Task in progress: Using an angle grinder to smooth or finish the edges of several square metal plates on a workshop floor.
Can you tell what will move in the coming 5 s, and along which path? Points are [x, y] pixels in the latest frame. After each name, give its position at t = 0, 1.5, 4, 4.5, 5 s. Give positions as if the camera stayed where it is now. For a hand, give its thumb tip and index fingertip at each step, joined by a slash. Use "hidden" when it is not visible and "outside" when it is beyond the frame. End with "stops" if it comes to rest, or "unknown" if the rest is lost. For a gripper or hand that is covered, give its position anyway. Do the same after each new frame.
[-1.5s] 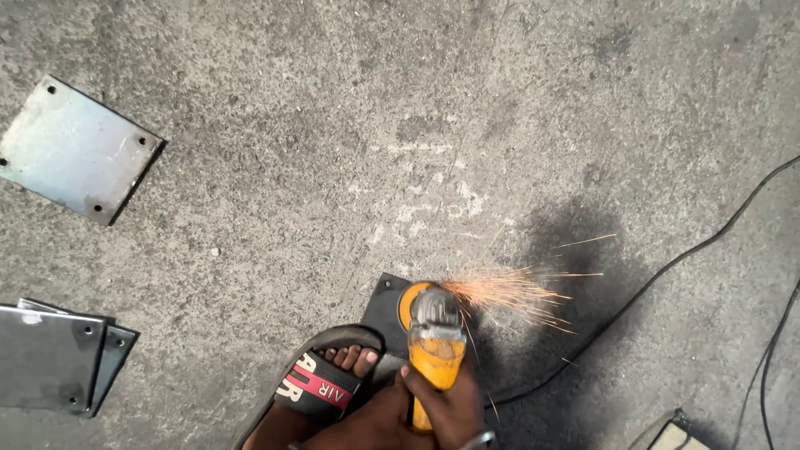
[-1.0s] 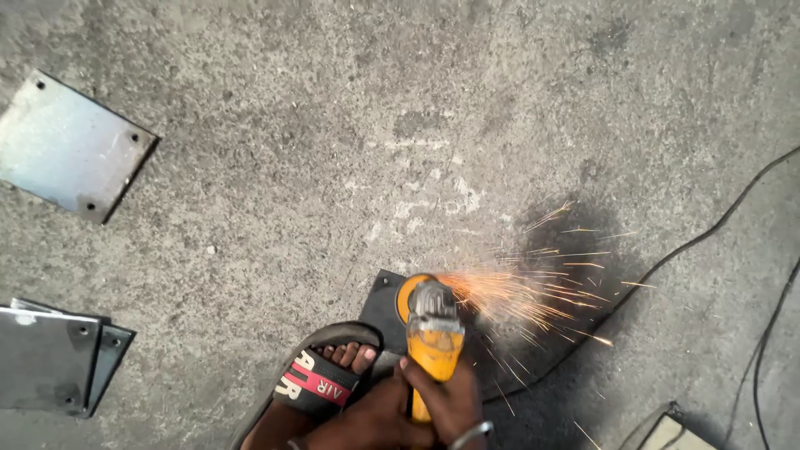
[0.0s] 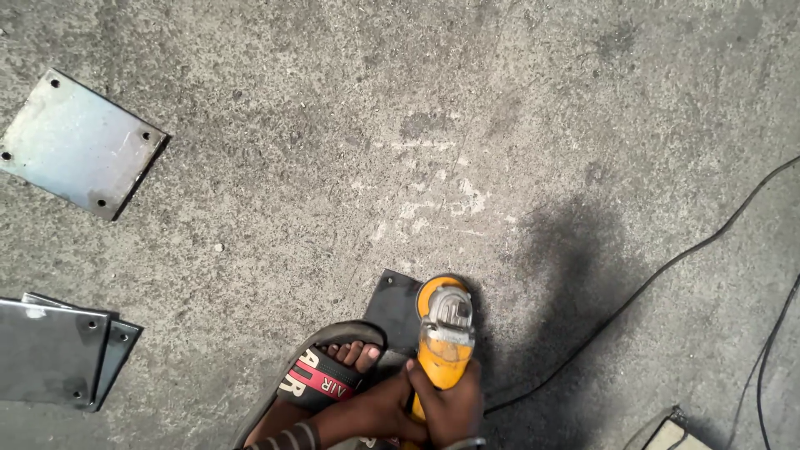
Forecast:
yellow angle grinder: [445, 341] [448, 333] [504, 415] [489, 418] [473, 422]
left hand: [422, 433]/[429, 397] [423, 421]/[423, 371] [420, 372]/[428, 341] [392, 290]/[399, 266] [389, 302]/[404, 284]
right hand: [411, 367]/[442, 357] [413, 352]/[442, 341] [469, 431]/[500, 407] unknown

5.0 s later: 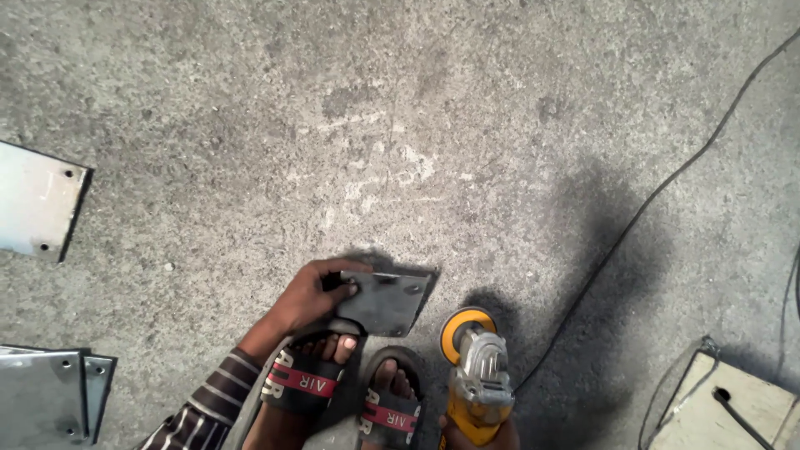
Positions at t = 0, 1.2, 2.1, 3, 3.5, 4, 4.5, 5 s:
yellow angle grinder: [480, 394] [445, 348] [386, 344] [501, 354] [475, 349] [465, 337] [426, 336] [397, 332]
left hand: [354, 292]/[366, 271] [350, 320]/[360, 296] [348, 322]/[359, 301] [363, 283]/[365, 281] [391, 268]/[369, 272] [357, 308]/[363, 284] [347, 316]/[365, 279] [347, 317]/[364, 281]
right hand: [448, 419]/[477, 379] [415, 384]/[438, 351] [364, 384]/[403, 338] [463, 381]/[485, 355] [442, 378]/[467, 355] [433, 369]/[454, 343] [398, 368]/[425, 340] [371, 369]/[407, 332]

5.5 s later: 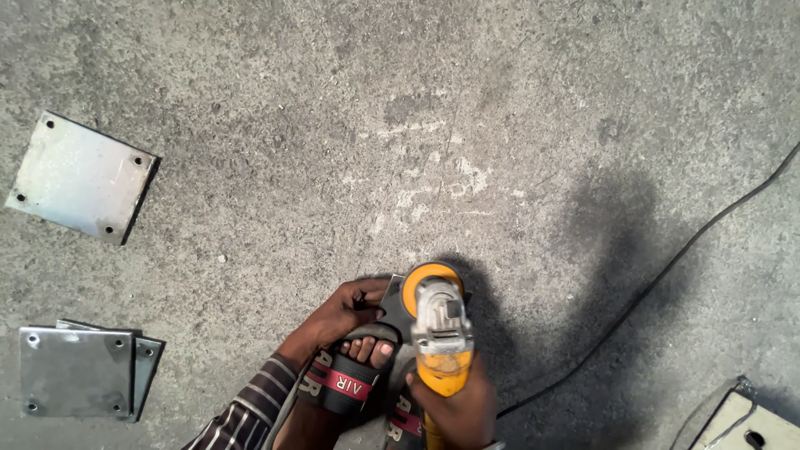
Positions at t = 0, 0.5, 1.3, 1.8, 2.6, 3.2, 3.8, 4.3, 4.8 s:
yellow angle grinder: [442, 346] [507, 360] [524, 379] [525, 378] [532, 388] [519, 371] [514, 356] [514, 341] [477, 329]
dark square metal plate with corner holes: [408, 311] [424, 313] [426, 307] [435, 302] [432, 272] [440, 269] [431, 284] stops
left hand: [381, 316]/[397, 285] [392, 305]/[402, 283] [451, 286]/[415, 264] [464, 285]/[422, 269] [408, 289]/[446, 249] [411, 258]/[416, 266] [410, 284]/[419, 261] [409, 290]/[417, 266] [408, 294]/[419, 267]
right hand: [412, 380]/[447, 348] [470, 388]/[490, 366] [488, 401]/[517, 377] [488, 402]/[513, 380] [489, 406]/[516, 382] [480, 397]/[504, 376] [478, 382]/[498, 362] [479, 367]/[495, 344] [445, 361]/[467, 334]

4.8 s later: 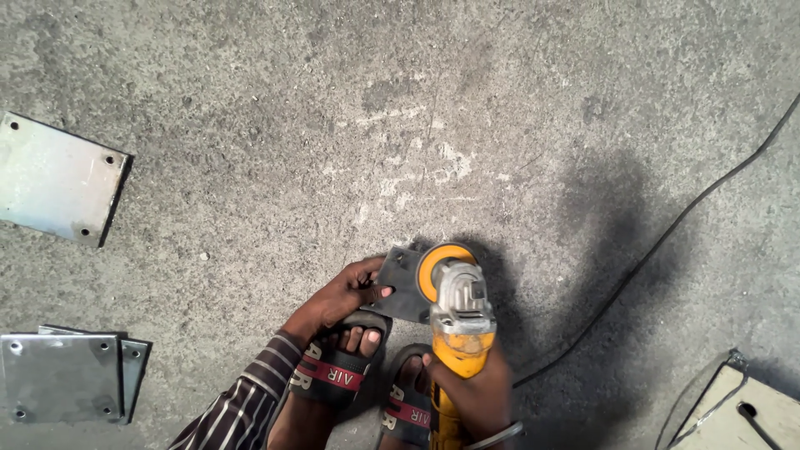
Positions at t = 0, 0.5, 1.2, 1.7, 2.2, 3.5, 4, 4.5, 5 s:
yellow angle grinder: [462, 325] [427, 319] [522, 346] [522, 362] [519, 367] [525, 369] [515, 369] [506, 362] [497, 342]
dark square metal plate with corner holes: [412, 286] [410, 287] [422, 292] [429, 285] [437, 290] [418, 235] [402, 250] [405, 262] [401, 279]
left hand: [392, 292]/[403, 263] [390, 298]/[403, 266] [408, 264]/[405, 255] [462, 268]/[423, 254] [468, 266]/[418, 246] [406, 227]/[414, 203] [379, 265]/[383, 240] [383, 247]/[392, 242] [382, 276]/[387, 259]
right hand: [431, 359]/[452, 330] [396, 355]/[435, 321] [485, 372]/[505, 354] [489, 385]/[513, 368] [487, 391]/[513, 368] [490, 391]/[514, 371] [481, 393]/[502, 373] [472, 389]/[492, 369] [463, 372]/[481, 351]

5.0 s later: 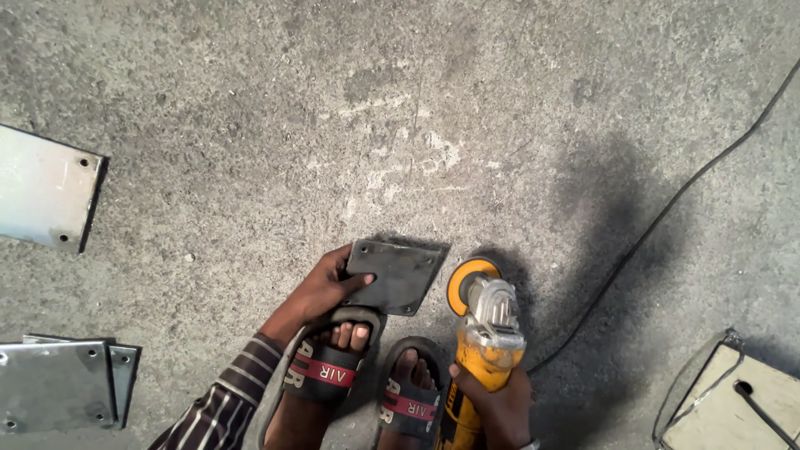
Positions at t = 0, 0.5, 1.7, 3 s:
yellow angle grinder: [490, 337] [478, 321] [405, 306] [433, 310]
left hand: [372, 276]/[377, 257] [370, 284]/[374, 272] [357, 298]/[375, 270] [355, 292]/[371, 268]
right hand: [456, 370]/[474, 348] [445, 352]/[458, 329] [377, 342]/[417, 311] [398, 344]/[430, 317]

